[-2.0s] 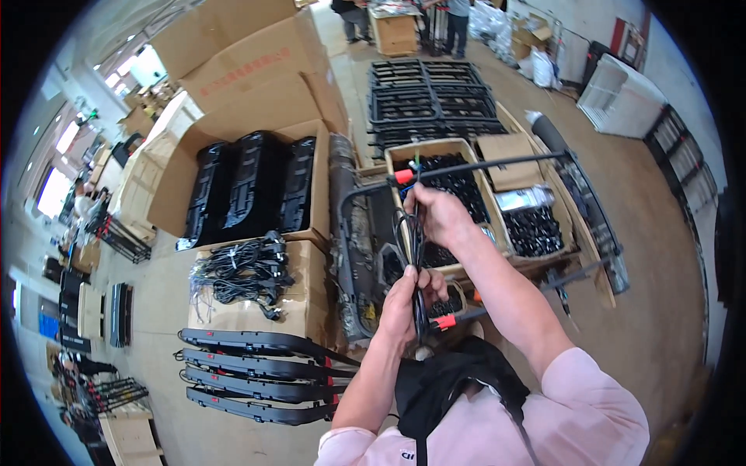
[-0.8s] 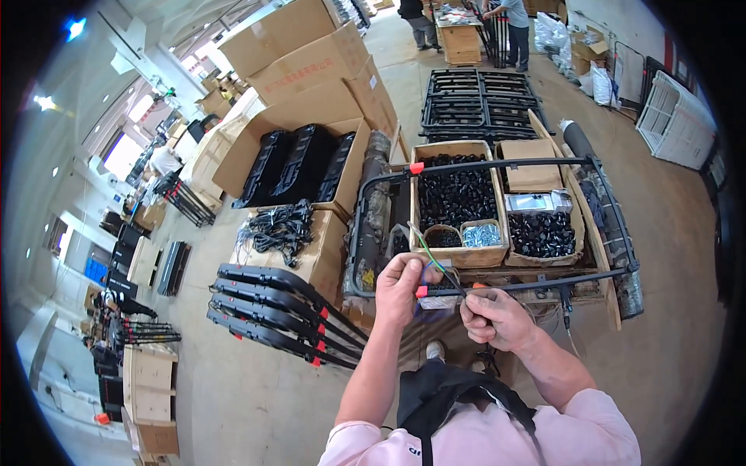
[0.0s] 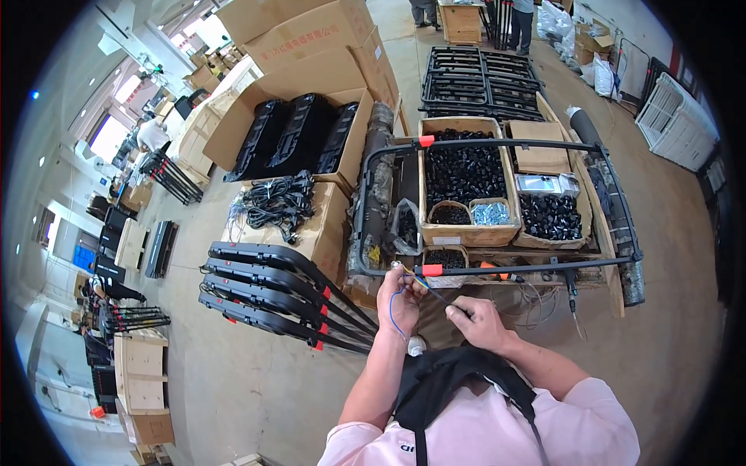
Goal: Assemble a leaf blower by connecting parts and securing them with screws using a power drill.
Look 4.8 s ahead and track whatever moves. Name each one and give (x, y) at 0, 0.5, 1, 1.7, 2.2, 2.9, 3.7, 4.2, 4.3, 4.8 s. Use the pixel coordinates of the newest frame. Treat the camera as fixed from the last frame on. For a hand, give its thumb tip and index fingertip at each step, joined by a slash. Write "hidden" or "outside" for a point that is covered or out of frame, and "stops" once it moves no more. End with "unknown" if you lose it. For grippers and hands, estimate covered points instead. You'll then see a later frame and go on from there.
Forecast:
black power cord with colored wire ends: (438, 296) (421, 308) (409, 320) (403, 319) (402, 323) (402, 318) (405, 317) (403, 314) stops
left hand: (398, 266)/(404, 273) (385, 286)/(391, 292) (391, 292)/(398, 293) (396, 289)/(399, 291) (400, 292)/(398, 298) (388, 293)/(392, 295) (397, 290)/(401, 296) (395, 286)/(402, 293) (394, 286)/(403, 292) (394, 284)/(402, 287)
right hand: (451, 312)/(456, 316) (428, 320)/(426, 333) (416, 330)/(420, 336) (409, 329)/(412, 337) (407, 330)/(411, 336) (408, 328)/(412, 330) (411, 326)/(417, 329) (408, 322)/(414, 326) stops

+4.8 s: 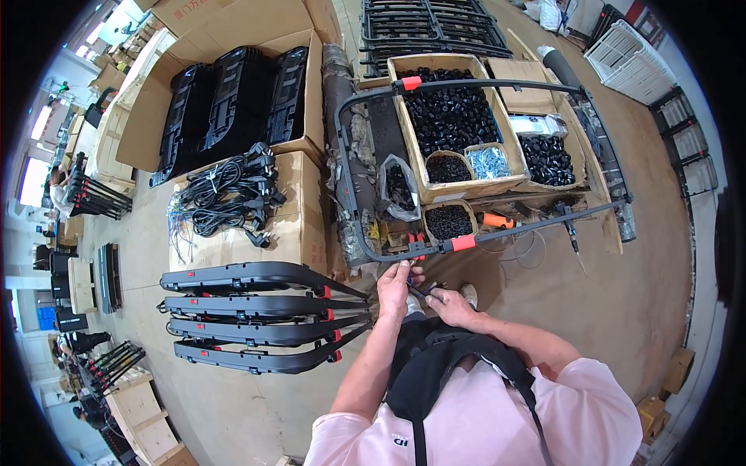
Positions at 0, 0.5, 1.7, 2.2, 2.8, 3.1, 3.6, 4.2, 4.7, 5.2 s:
black power cord with colored wire ends: (418, 292) (409, 283) (403, 268) (398, 264) (394, 252) (391, 246) stops
left hand: (404, 262)/(413, 262) (403, 291)/(409, 294) (403, 293)/(410, 288) (404, 291)/(407, 293) (403, 272)/(409, 278) (402, 269)/(411, 271) stops
right hand: (428, 299)/(431, 301) (414, 291)/(414, 299) (410, 191)/(406, 200) (366, 194)/(369, 201) (388, 210)/(396, 222) (375, 227)/(380, 225) (369, 216)/(374, 214) (402, 186)/(402, 186) (400, 207)/(401, 208) (396, 192)/(398, 193)

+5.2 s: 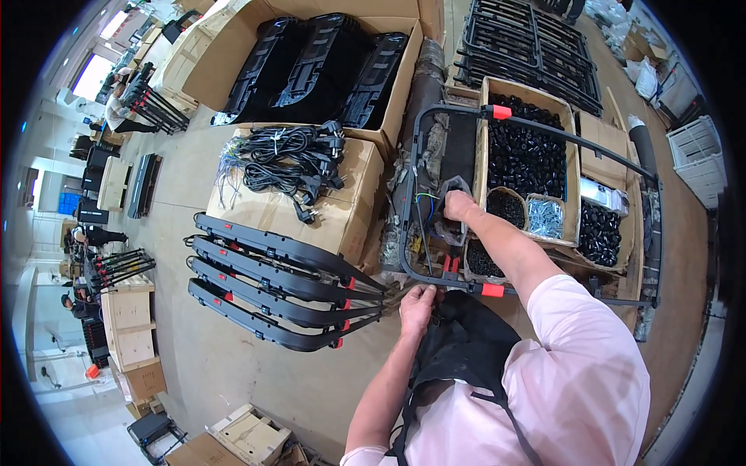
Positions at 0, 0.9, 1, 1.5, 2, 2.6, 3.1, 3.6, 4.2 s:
black power cord with colored wire ends: (428, 259) (416, 262) (424, 257) (438, 254) (439, 255) (439, 260) (433, 277) (423, 292) (424, 292)
left hand: (432, 286)/(438, 290) (421, 289)/(426, 292) (427, 285)/(433, 288) (433, 281)/(437, 285) (429, 281)/(428, 283) (430, 282)/(431, 286) (425, 292)/(427, 292) (423, 298)/(426, 290) (422, 298)/(426, 293)
right hand: (449, 209)/(451, 210) (435, 224)/(436, 226) (433, 216)/(437, 222) (472, 273)/(466, 273) (448, 286)/(444, 285) (434, 285)/(429, 284) (426, 294)/(418, 282) (429, 293)/(422, 287) (432, 295)/(430, 286)

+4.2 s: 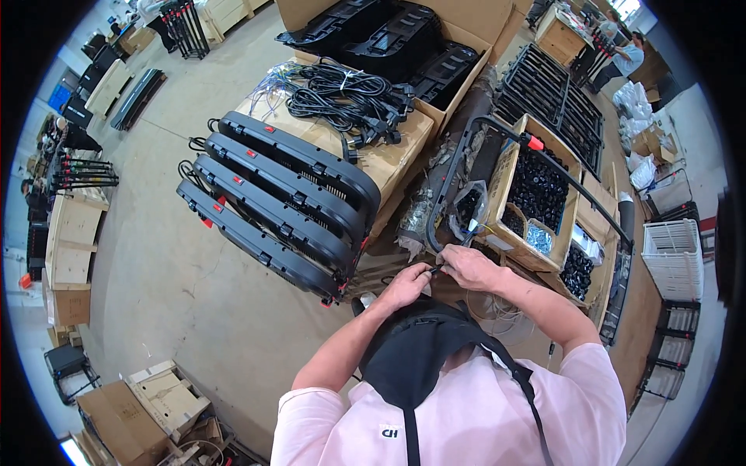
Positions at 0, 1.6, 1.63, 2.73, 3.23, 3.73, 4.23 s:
black power cord with colored wire ends: (435, 269) (435, 271) (435, 270) (436, 264) (432, 261) (430, 256) (446, 236)
red-handled pliers: (455, 255) (455, 255) (455, 255) (438, 297) (438, 293) (443, 296) (439, 291)
left hand: (429, 275)/(431, 274) (424, 282)/(425, 287) (424, 281)/(424, 287) (430, 273)/(431, 281) (427, 269)/(424, 276) (422, 267)/(424, 272) (449, 237)/(435, 230)
right hand: (445, 272)/(445, 263) (436, 284)/(447, 275) (435, 278)/(449, 269) (433, 319)/(448, 295) (434, 315)/(448, 289) (429, 320)/(453, 284) (430, 311)/(450, 275)

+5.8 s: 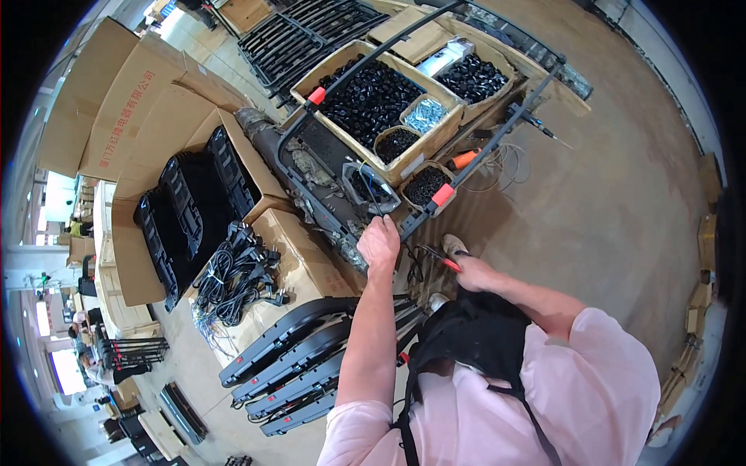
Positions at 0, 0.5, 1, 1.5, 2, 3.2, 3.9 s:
red-handled pliers: (446, 261) (422, 222) (412, 226) stops
black vented plastic cover: (157, 247) (157, 247) (157, 247) (160, 247) (133, 250) (335, 189) (322, 182)
left hand: (385, 218)/(381, 230) (397, 220)/(393, 232) (334, 209)/(326, 211) (186, 285)/(176, 289) (148, 288)/(145, 294) (374, 258)/(354, 257) (368, 204)/(361, 200)
right hand: (458, 277)/(448, 263) (431, 236)/(427, 238) (443, 246)/(444, 250) (511, 206)/(509, 205) (428, 211)/(423, 204) (360, 209)/(367, 204) (417, 146)/(416, 155)

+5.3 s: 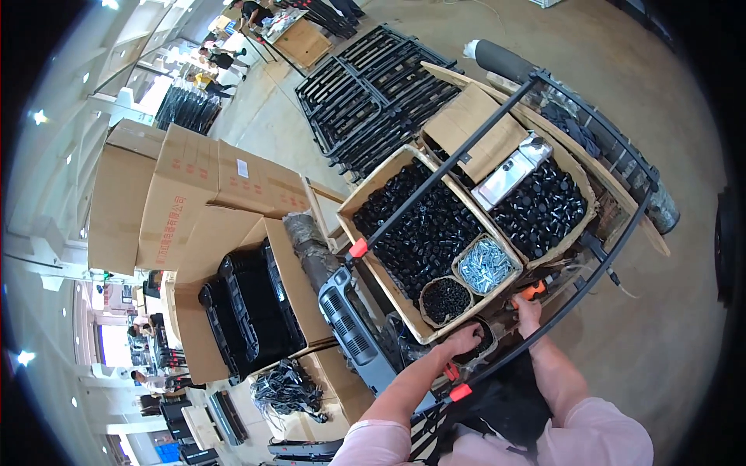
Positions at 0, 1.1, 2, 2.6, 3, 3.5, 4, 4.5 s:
orange power screwdriver: (530, 292) (568, 357) (426, 377) (323, 375) (311, 370) (310, 371) (315, 372) (323, 375)
handful of small black screws: hidden (470, 336) (422, 367) (398, 383) stops
left hand: (479, 338)/(481, 333) (474, 319)/(482, 320) (402, 359)/(412, 353) (382, 376)/(390, 367) (390, 373)/(398, 367) stops
right hand: (517, 295)/(519, 300) (543, 361)/(551, 330) (430, 377)/(419, 347) (342, 375)/(334, 347) (333, 371)/(323, 351) (333, 372)/(323, 353) (340, 373)/(328, 357) (347, 372)/(334, 361)

